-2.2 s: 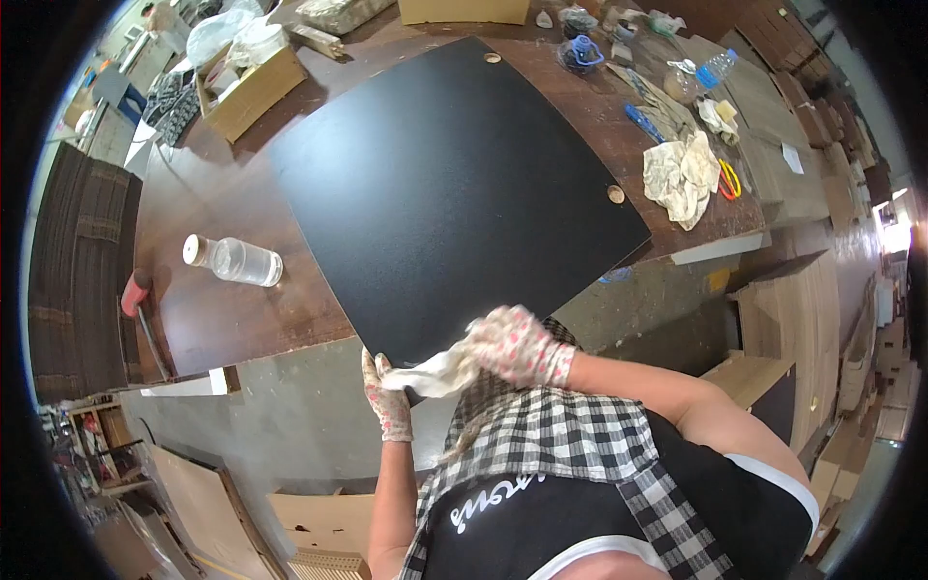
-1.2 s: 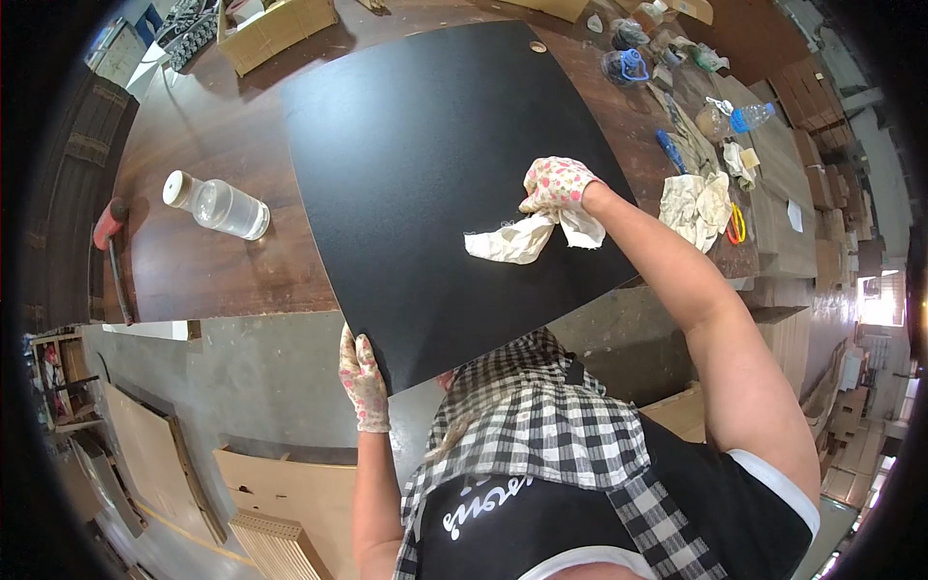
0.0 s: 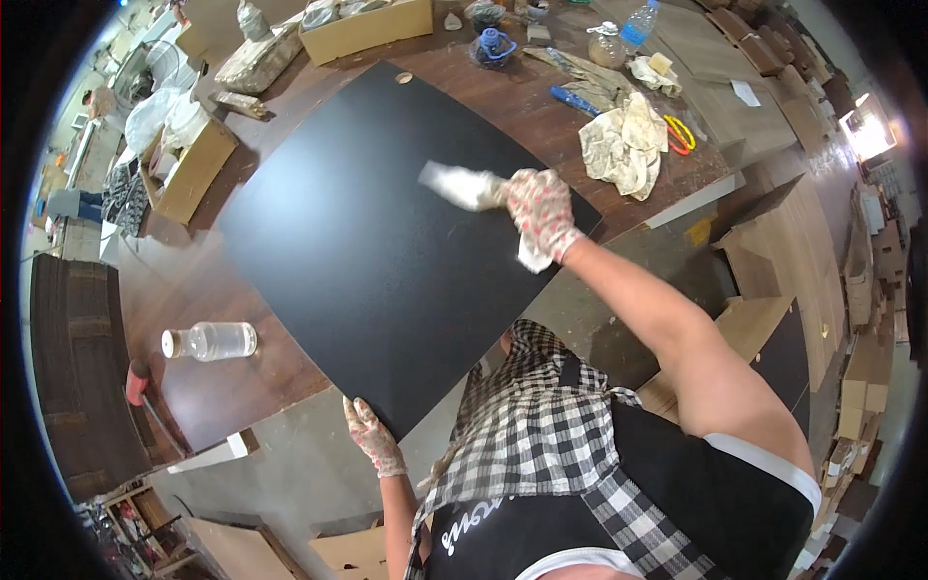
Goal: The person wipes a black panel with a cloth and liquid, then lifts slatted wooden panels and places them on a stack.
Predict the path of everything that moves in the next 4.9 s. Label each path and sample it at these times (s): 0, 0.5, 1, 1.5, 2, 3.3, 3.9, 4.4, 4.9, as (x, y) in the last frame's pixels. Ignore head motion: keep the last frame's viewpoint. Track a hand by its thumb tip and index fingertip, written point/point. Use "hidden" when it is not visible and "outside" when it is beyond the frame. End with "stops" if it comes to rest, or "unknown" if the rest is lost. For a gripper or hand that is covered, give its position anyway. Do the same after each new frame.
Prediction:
black panel with slatted wooden face: (406, 232) (389, 241) (388, 236) (381, 243) stops
white wiping cloth: (493, 200) (439, 256) (400, 357) (469, 346) (498, 259) (415, 342) (452, 264) (485, 265) (493, 267)
clear bottle with white cap: (212, 341) (212, 341) (212, 341) (212, 341) (212, 341) (324, 343) (253, 334) (222, 340) (222, 340)
left hand: (357, 403)/(349, 391) (359, 407)/(349, 399) (357, 408)/(346, 400) (437, 361)/(405, 329) (325, 347)/(317, 333) (310, 374)/(304, 327) (279, 330)/(244, 328) (284, 381)/(257, 390) (366, 403)/(341, 394)
right hand: (515, 196)/(514, 189) (457, 259)/(454, 251) (431, 345)/(424, 339) (447, 337)/(446, 329) (483, 243)/(472, 229) (411, 295)/(399, 284) (431, 242)/(419, 218) (469, 249)/(458, 245) (470, 241)/(463, 237)

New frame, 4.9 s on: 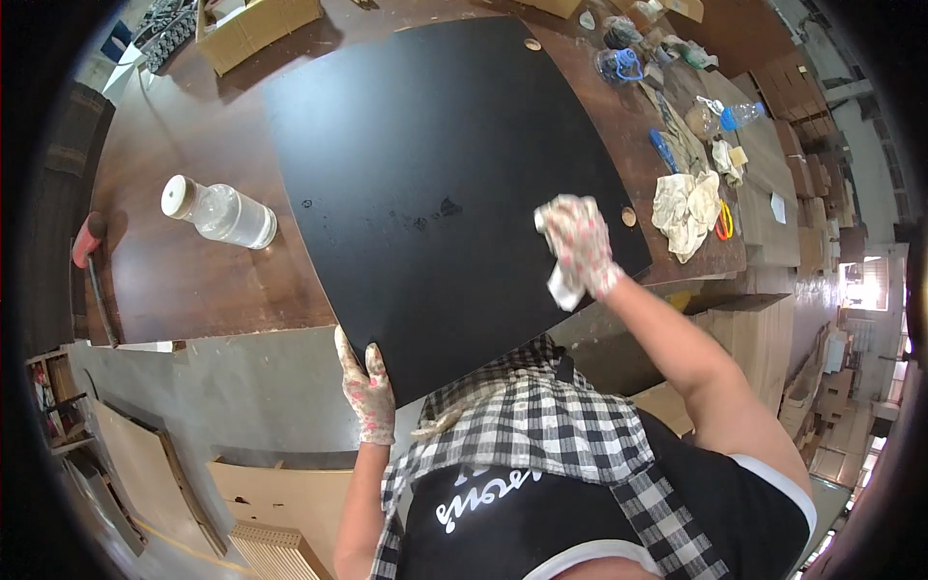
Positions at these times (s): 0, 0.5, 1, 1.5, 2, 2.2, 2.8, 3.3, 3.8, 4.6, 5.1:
white wiping cloth: (561, 264) (530, 255) (441, 286) (336, 191) (330, 135) (344, 205) (302, 118) (437, 66) (438, 209) (534, 212) (441, 352)
clear bottle with white cap: (222, 213) (222, 213) (222, 213) (222, 213) (222, 226) (215, 212) (214, 195) (205, 208) (200, 214) (223, 186) (223, 186)
left hand: (370, 348)/(341, 327) (373, 341)/(338, 319) (372, 349)/(344, 327) (366, 367)/(351, 348) (267, 226)/(222, 232) (261, 217)/(223, 221) (262, 209)/(227, 214) (240, 232)/(213, 240) (227, 237)/(200, 250) (252, 325)/(223, 317) (359, 358)/(353, 344)
right hand: (550, 229)/(545, 222) (517, 228)/(512, 218) (437, 268)/(424, 266) (325, 176)/(313, 170) (324, 113)/(319, 111) (317, 195)/(310, 196) (295, 101)/(288, 97) (439, 52)/(441, 42) (425, 212)/(430, 207) (533, 173)/(535, 174) (432, 360)/(427, 357)

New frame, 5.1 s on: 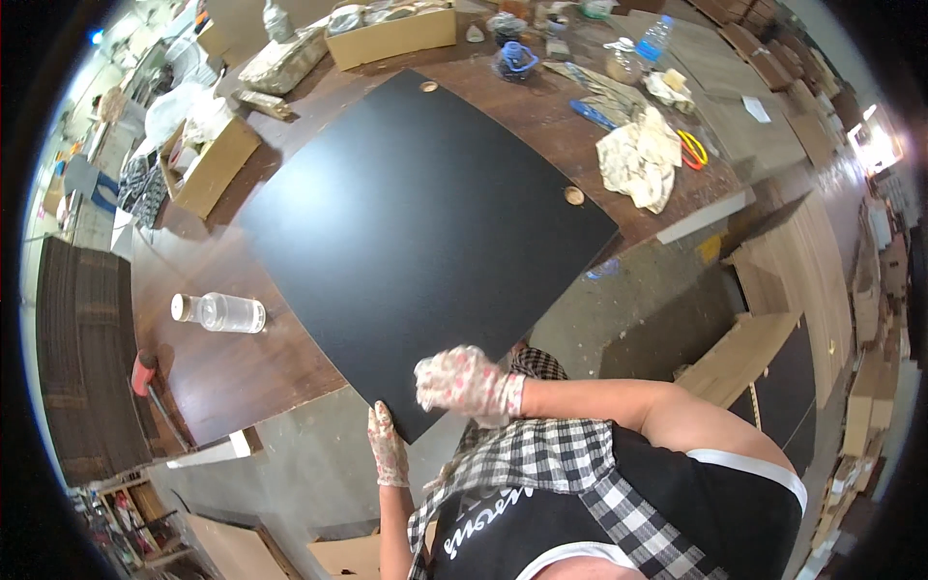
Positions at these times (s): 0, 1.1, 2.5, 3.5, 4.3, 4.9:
black panel with slatted wooden face: (420, 239) (380, 177) (316, 28) (305, 34) (698, 361) (669, 444)
white wiping cloth: (442, 384) (551, 149) outside (537, 111) (701, 479) (655, 523)
left hand: (383, 409)/(379, 399) (232, 420)/(216, 376) (96, 214)/(73, 199) (123, 187)/(128, 174) (711, 244)/(694, 244) (702, 345)/(685, 347)
right hand: (436, 393)/(431, 392) (544, 112)/(536, 83) outside (527, 66)/(545, 48) (708, 470)/(714, 466) (668, 514)/(664, 515)

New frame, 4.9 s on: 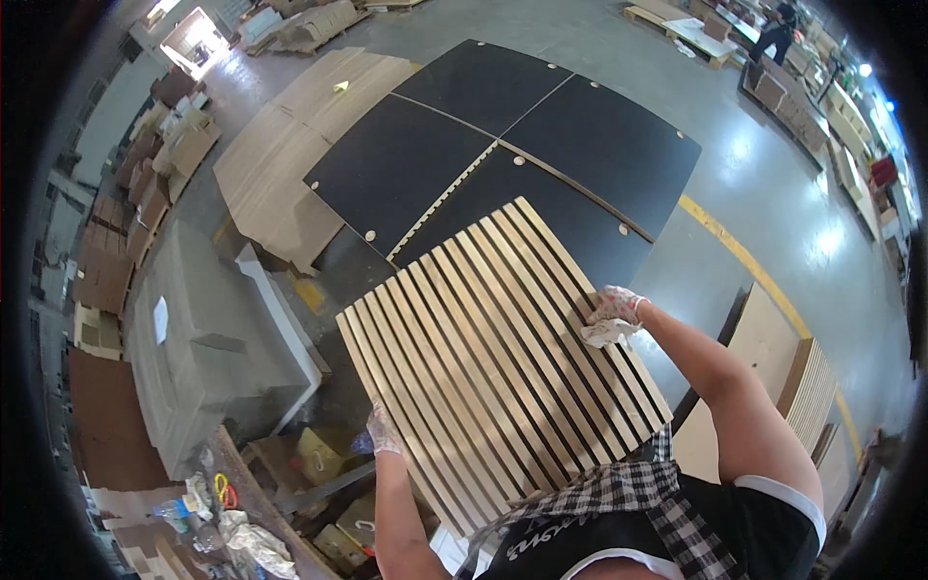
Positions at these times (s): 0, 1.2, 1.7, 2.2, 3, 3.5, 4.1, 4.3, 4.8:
black panel with slatted wooden face: (500, 362) (520, 291) (518, 266) (516, 275) (496, 284) (496, 297) stops
white wiping cloth: (606, 332) (637, 357) (628, 329) (637, 326) (578, 309) (569, 291) (549, 269) (547, 286) (533, 274)
left hand: (374, 398)/(388, 398) (436, 356)/(441, 354) (440, 335)/(442, 330) (449, 331)/(452, 330) (607, 403)/(606, 404) (589, 382)/(582, 370) (600, 348)/(597, 340) (614, 360)/(610, 357) (637, 433)/(636, 437)
right hand: (590, 322)/(595, 315) (634, 367)/(626, 350) (622, 316)/(620, 321) (629, 308)/(625, 314) (557, 294)/(559, 293) (544, 275)/(548, 279) (528, 264)/(534, 266) (523, 287)/(529, 285) (509, 284)/(516, 277)

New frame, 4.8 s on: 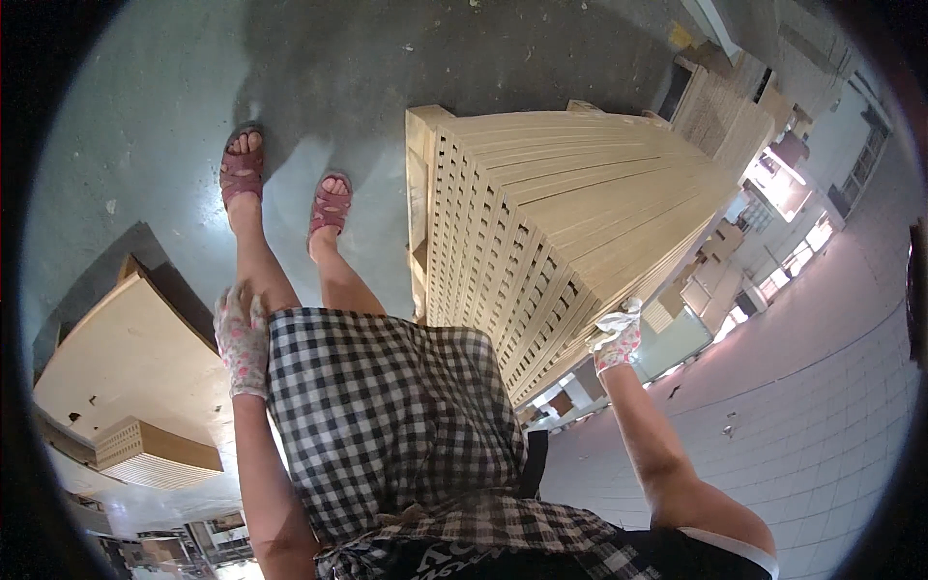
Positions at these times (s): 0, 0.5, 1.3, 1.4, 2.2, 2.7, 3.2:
white wiping cloth: (613, 323) (620, 320) (624, 323) (627, 320) (629, 332) (631, 338) (635, 341)
left hand: (255, 297)/(238, 284) (267, 307)/(248, 301) (271, 306)/(260, 311) (281, 321)/(272, 329) (264, 284)/(245, 273) (259, 276)/(241, 270) (255, 280)/(247, 285)
right hand: (628, 299)/(620, 302) (636, 299)/(627, 299) (640, 298)/(627, 303) stops

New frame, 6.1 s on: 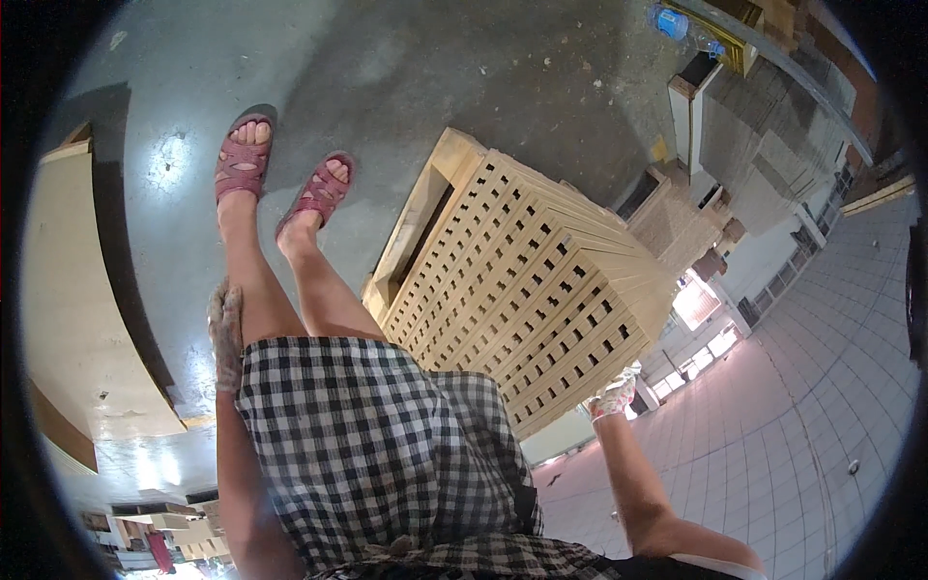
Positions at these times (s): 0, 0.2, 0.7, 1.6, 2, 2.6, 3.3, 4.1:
white wiping cloth: hidden (623, 383) (617, 381) (595, 372) (591, 368) (563, 357) (615, 346) hidden
left hand: (232, 294)/(229, 286) (236, 309)/(241, 307) (234, 296)/(237, 306) (230, 287)/(227, 293) (493, 318)/(494, 300) (221, 328)/(224, 307) (546, 474)/(525, 408) unknown

